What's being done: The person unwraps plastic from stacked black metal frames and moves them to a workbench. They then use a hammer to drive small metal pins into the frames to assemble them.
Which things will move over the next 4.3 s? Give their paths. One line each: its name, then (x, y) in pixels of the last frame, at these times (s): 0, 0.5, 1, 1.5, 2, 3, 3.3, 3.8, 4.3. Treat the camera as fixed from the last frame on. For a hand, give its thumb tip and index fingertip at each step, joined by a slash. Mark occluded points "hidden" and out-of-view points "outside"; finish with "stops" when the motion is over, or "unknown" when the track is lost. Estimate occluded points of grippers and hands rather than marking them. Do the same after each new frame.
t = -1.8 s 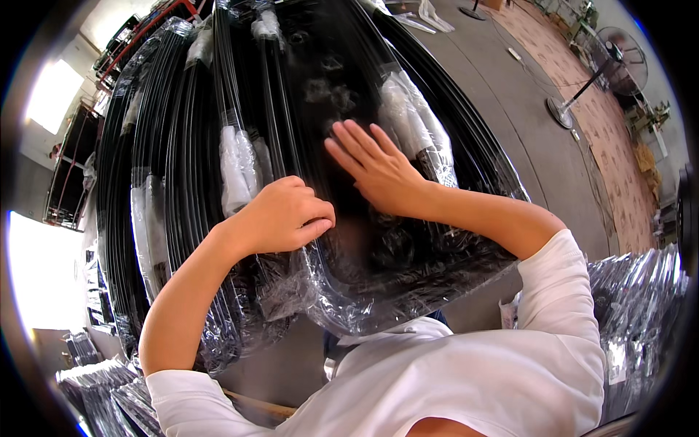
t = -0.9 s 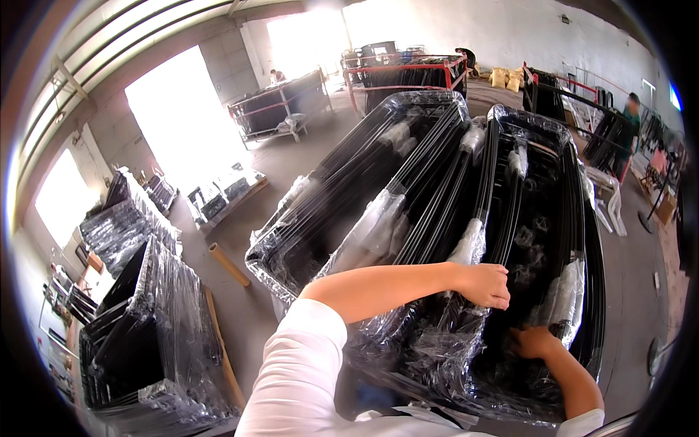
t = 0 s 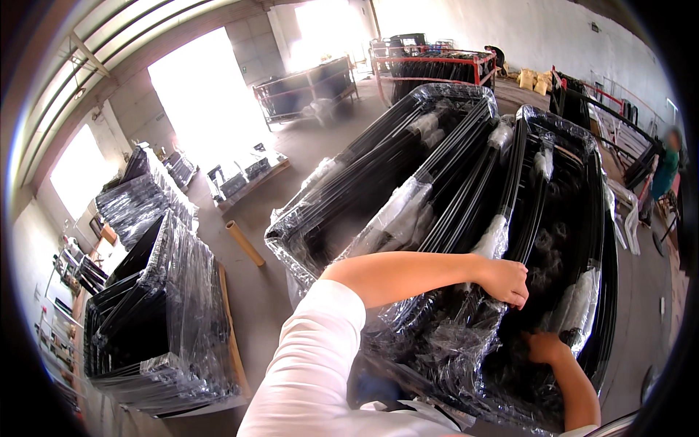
left hand: (520, 305)/(515, 309) (520, 306)/(515, 310) (520, 306)/(515, 309) (541, 276)/(560, 251) (525, 296)/(541, 279) (493, 298)/(500, 296) (503, 297)/(494, 294) (504, 296)/(497, 295) (512, 299)/(505, 296)
right hand: (529, 354)/(524, 333) (528, 353)/(523, 334) (529, 352)/(523, 333) (540, 314)/(544, 285) (533, 319)/(541, 284) (552, 416)/(557, 405) unknown

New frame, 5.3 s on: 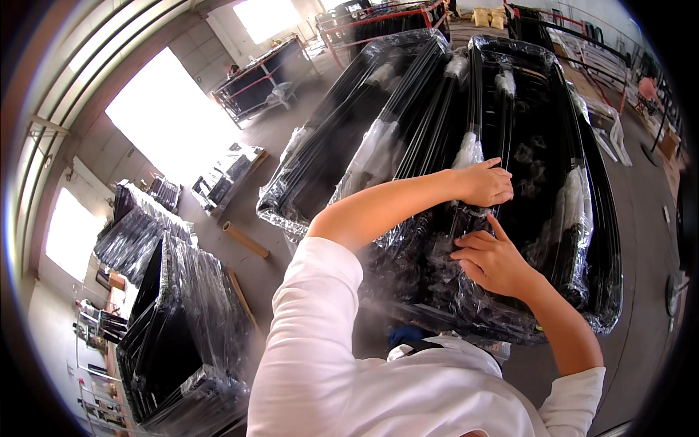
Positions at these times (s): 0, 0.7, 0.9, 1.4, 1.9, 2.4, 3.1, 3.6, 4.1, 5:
left hand: (507, 199)/(507, 198) (488, 230)/(499, 212) (421, 245)/(439, 217) (270, 377)/(272, 369) (255, 326)/(259, 319) (277, 209)/(285, 187) (227, 190)/(230, 184) (229, 166)/(231, 161) (226, 156)/(228, 154) (243, 123)/(246, 123)
right hand: (465, 265)/(459, 257) (464, 265)/(462, 258) (467, 266)/(465, 258) (299, 238)/(284, 212) (303, 213)/(306, 215) (312, 222)/(328, 227) (244, 136)/(244, 129) (266, 114)/(268, 108) (235, 130)/(233, 126) (255, 100)/(254, 97)

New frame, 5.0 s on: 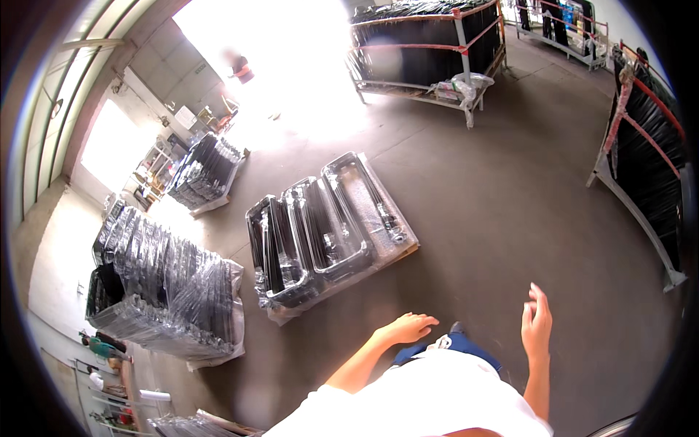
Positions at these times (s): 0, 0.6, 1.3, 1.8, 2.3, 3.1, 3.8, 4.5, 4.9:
left hand: (428, 331)/(435, 324) (414, 211)/(415, 207) (390, 189)/(389, 190) (387, 169)/(389, 171) (323, 66)/(322, 63) (286, 35)/(278, 32) (272, 87)/(273, 86) (256, 62)/(257, 61) (235, 71)/(238, 69)
right hand: (529, 309)/(533, 286) (452, 168)/(446, 154) (427, 90)/(421, 84) (385, 82)/(379, 79) (341, 34)/(338, 31) (290, 32)/(285, 29) (294, 88)/(293, 91) (257, 92)/(255, 94) (244, 96)/(242, 98)

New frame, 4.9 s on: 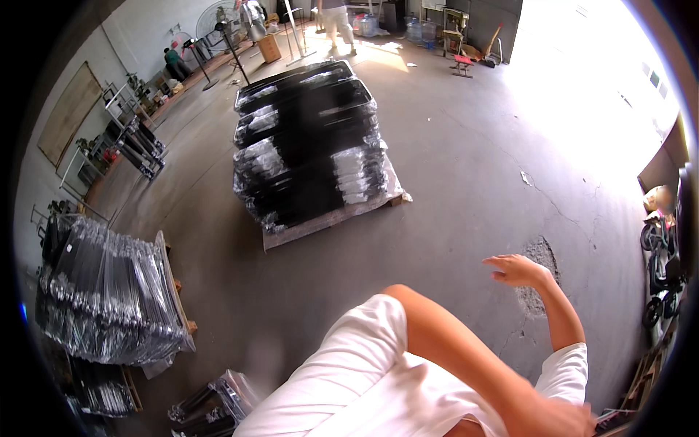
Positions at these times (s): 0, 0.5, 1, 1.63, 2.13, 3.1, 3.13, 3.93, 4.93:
left hand: outside (403, 194)/(409, 193) (416, 127)/(419, 128) (385, 121)/(377, 114) (386, 126)/(370, 116) (383, 121)/(372, 125) (383, 122)/(372, 126) (381, 125)/(376, 128) (383, 128)/(378, 131)
right hand: (493, 278)/(486, 263) (464, 248)/(460, 241) (444, 124)/(437, 117) (440, 103)/(436, 102) (441, 87)/(435, 88) (416, 77)/(411, 79) (413, 78)/(407, 80) (377, 102)/(365, 106) (375, 102)/(367, 106)

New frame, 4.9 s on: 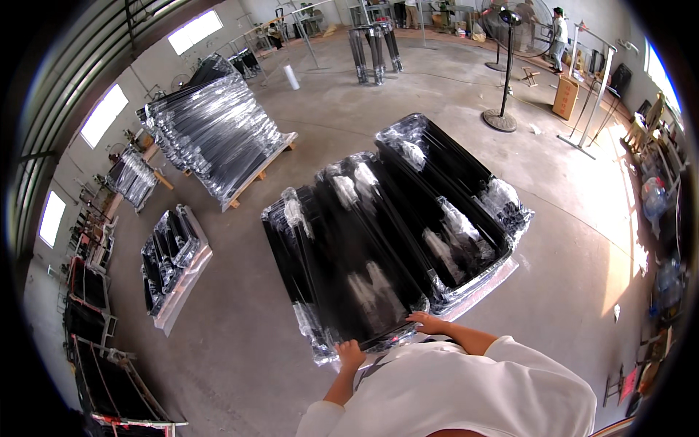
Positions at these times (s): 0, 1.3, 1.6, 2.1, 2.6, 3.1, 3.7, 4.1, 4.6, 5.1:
left hand: (361, 352)/(355, 345) (362, 351)/(357, 341) (361, 352)/(356, 344) (366, 348)/(361, 340) (364, 351)/(360, 344) (360, 350)/(356, 341) (361, 344)/(356, 341) (361, 346)/(359, 342) (362, 344)/(362, 332) (455, 322)/(459, 312)
right hand: (416, 331)/(404, 320) (418, 329)/(408, 318) (418, 329)/(408, 319) (424, 324)/(414, 315) (425, 324)/(413, 316) (426, 330)/(412, 318) (416, 328)/(411, 319) (426, 338)/(420, 322) outside (492, 418)/(494, 413)

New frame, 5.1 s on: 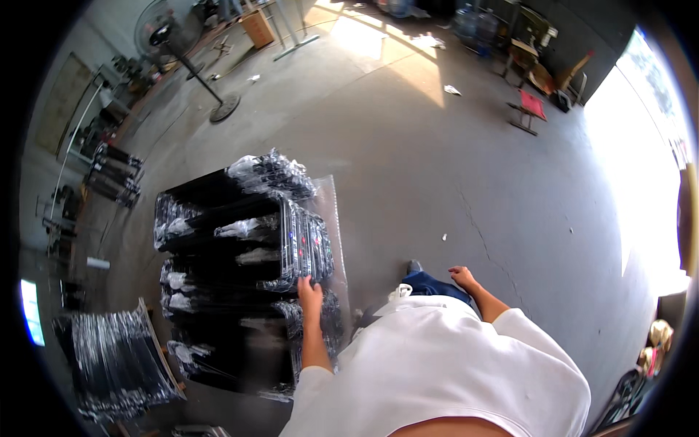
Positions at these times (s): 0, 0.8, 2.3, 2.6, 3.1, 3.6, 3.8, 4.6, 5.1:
left hand: (317, 286)/(310, 277) (304, 220)/(291, 213) (280, 176)/(280, 187) (280, 174)/(282, 192) (315, 173)/(316, 178) (266, 166)/(266, 171) (240, 143)/(241, 146) (177, 178)/(178, 179) (148, 202)/(150, 200)
right hand: (452, 275)/(449, 270) (366, 187)/(360, 188) (289, 148)/(285, 154) (293, 154)/(287, 161) (303, 156)/(298, 165) (265, 134)/(267, 137) (250, 122)/(250, 127) (181, 139)/(183, 142) (150, 145)/(152, 148)

